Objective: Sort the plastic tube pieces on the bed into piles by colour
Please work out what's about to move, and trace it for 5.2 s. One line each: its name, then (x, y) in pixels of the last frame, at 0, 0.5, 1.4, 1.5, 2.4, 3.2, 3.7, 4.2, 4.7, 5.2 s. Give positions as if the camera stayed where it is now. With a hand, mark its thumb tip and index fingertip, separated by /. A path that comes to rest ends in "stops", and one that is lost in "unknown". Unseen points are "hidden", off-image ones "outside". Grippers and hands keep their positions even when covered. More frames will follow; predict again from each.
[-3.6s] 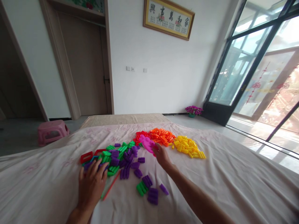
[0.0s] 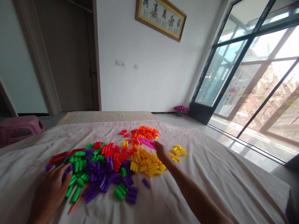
pink plastic toy scoop: (147, 143) (171, 148) (135, 150) (128, 149) (190, 159) (150, 138) (162, 127) (141, 129) (114, 141) (152, 128)
bunch of yellow tube pieces: (149, 162) (152, 163) (134, 171) (126, 170) (99, 179) (78, 177) (79, 181) stops
bunch of orange tube pieces: (145, 134) (145, 134) (145, 134) (145, 134) (145, 134) (145, 134) (145, 134) (137, 137) (115, 156) (113, 164)
bunch of green tube pieces: (80, 169) (80, 169) (74, 175) (71, 175) (53, 180) (79, 154) (55, 177) stops
bunch of purple tube pieces: (102, 176) (102, 176) (92, 176) (87, 170) (60, 185) (63, 203) (50, 182) stops
left hand: (69, 173)/(69, 165) (71, 170)/(67, 162) (126, 178)/(127, 172) (117, 176)/(118, 171) (141, 223)/(143, 202) (68, 175)/(73, 164) unknown
right hand: (155, 144)/(152, 143) (178, 155)/(175, 150) (142, 156)/(140, 157) (134, 157)/(132, 157) (195, 165)/(193, 164) (156, 142)/(154, 141) (164, 132)/(163, 129) (147, 131)/(145, 130) (121, 146)/(119, 144) (157, 132)/(155, 129)

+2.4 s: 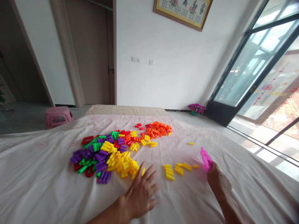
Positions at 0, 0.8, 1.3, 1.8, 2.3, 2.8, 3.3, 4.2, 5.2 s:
pink plastic toy scoop: (206, 159) (165, 133) (176, 125) (156, 124) (133, 133) (166, 124) (146, 137) (122, 132) (132, 145)
bunch of yellow tube pieces: (121, 162) (105, 158) (106, 160) (106, 160) (106, 160) (106, 160) (106, 160) (98, 183) (88, 157)
bunch of orange tube pieces: (158, 129) (158, 129) (158, 129) (153, 131) (134, 145) (131, 152) (135, 153) (120, 168) (121, 158)
bunch of red tube pieces: (126, 138) (126, 138) (126, 138) (126, 138) (126, 138) (126, 138) (126, 138) (111, 145) hidden
bunch of green tube pieces: (91, 156) (105, 139) (89, 155) stops
bunch of purple tube pieces: (96, 161) (98, 174) (88, 157) (88, 157) (88, 157) (88, 157) (88, 157) (84, 156) (80, 152)
left hand: (157, 202)/(159, 187) (100, 154)/(103, 146) unknown
right hand: (211, 165)/(209, 163) (171, 138)/(168, 136) (178, 130)/(178, 126) (161, 127)/(159, 126) (139, 137)/(136, 136) (172, 128)/(170, 125) (154, 145)/(150, 140) (128, 138)/(126, 136) (135, 153)/(135, 155)

